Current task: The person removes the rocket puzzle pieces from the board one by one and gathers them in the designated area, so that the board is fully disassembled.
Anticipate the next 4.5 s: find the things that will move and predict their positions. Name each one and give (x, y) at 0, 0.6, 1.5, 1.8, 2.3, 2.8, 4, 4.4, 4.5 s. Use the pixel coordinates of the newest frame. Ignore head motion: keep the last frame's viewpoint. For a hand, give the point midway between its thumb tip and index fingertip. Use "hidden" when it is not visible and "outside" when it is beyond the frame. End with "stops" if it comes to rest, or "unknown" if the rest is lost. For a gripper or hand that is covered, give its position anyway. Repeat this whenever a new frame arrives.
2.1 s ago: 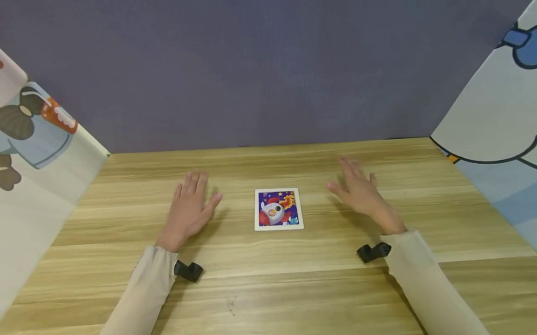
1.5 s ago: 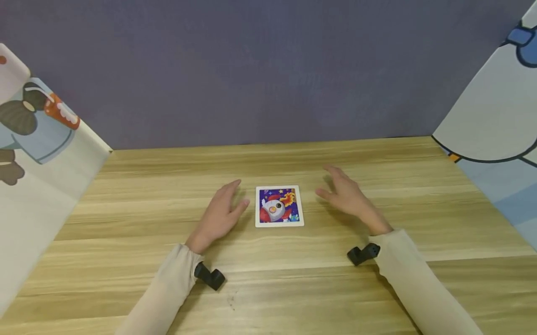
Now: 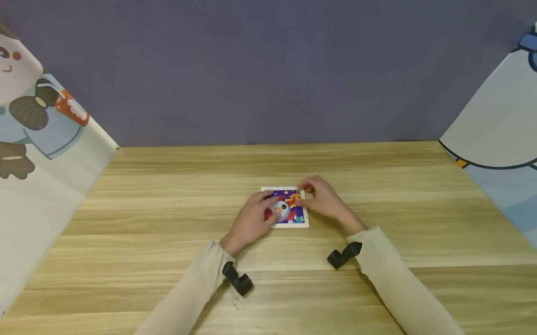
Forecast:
left hand: (282, 207) (282, 207) (286, 208) (285, 207) (285, 208) (287, 213) (293, 213) stops

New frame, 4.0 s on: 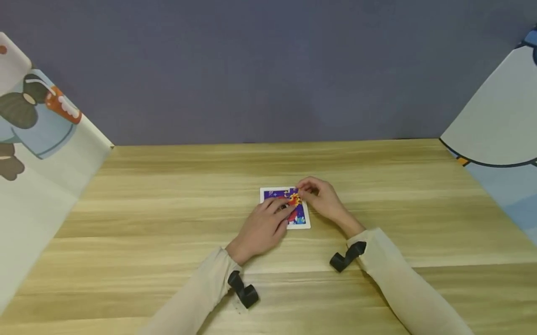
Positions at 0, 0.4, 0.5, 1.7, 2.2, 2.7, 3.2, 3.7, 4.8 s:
purple and yellow corner puzzle piece: (294, 194) (295, 194) (295, 194) (329, 184) (344, 182) (359, 184) (367, 184) (367, 184) (359, 184)
right hand: (300, 190) (301, 190) (301, 190) (336, 180) (351, 178) (366, 179) (375, 178) (376, 178) (365, 183)

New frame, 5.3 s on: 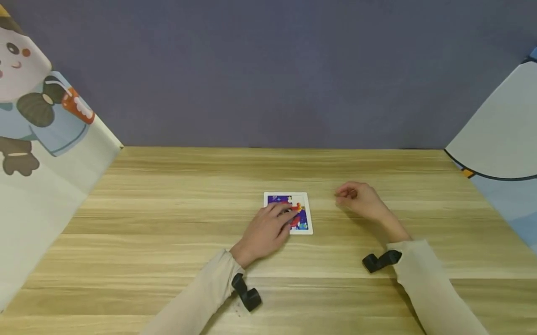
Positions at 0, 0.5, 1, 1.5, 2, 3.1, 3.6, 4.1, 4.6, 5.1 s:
orange, red and purple edge puzzle piece: (301, 212) (301, 212) (300, 212) (298, 212) (298, 210) (298, 209) (299, 211) (307, 214) (318, 215) (336, 214)
right hand: (340, 197) (315, 202) (303, 208) (302, 211) (301, 210) (302, 209) (304, 206) (310, 208) (322, 209) (339, 208)

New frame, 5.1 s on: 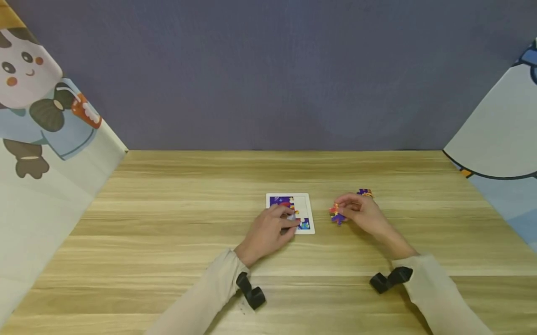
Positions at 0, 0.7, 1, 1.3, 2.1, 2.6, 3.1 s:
orange, red and purple edge puzzle piece: (337, 214) (359, 211) (368, 211) (370, 211) (377, 212) (378, 202) (372, 200)
left hand: (301, 227) (306, 227) (309, 227) (309, 227) (308, 228) (310, 219) (304, 218)
right hand: (340, 208) (364, 205) (372, 204) (374, 204) (383, 206) (382, 195) (377, 200)

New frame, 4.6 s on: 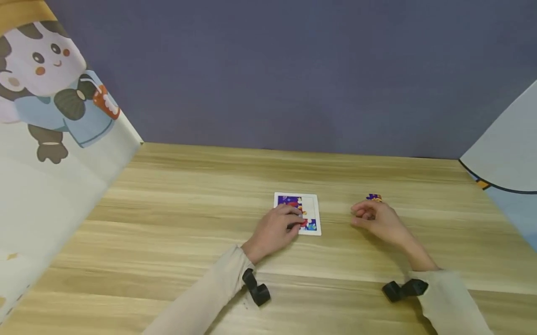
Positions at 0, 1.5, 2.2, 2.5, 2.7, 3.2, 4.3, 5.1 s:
blue and red corner puzzle piece: (310, 226) (303, 234) (304, 235) (304, 235) (304, 235) (304, 236) (329, 250) (364, 249)
right hand: (355, 217) (305, 232) (306, 234) (306, 234) (306, 235) (308, 233) (336, 246) (374, 243)

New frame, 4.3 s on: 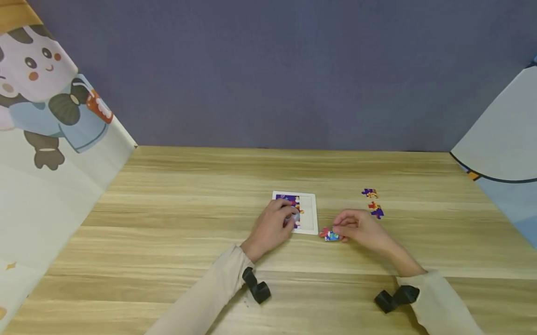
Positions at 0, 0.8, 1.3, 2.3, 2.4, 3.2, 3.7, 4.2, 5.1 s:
blue and red corner puzzle piece: (331, 234) (364, 230) (380, 229) (384, 230) stops
right hand: (338, 230) (373, 225) (387, 224) (391, 227) (390, 229) (391, 228) (375, 221) (356, 214) (321, 206)

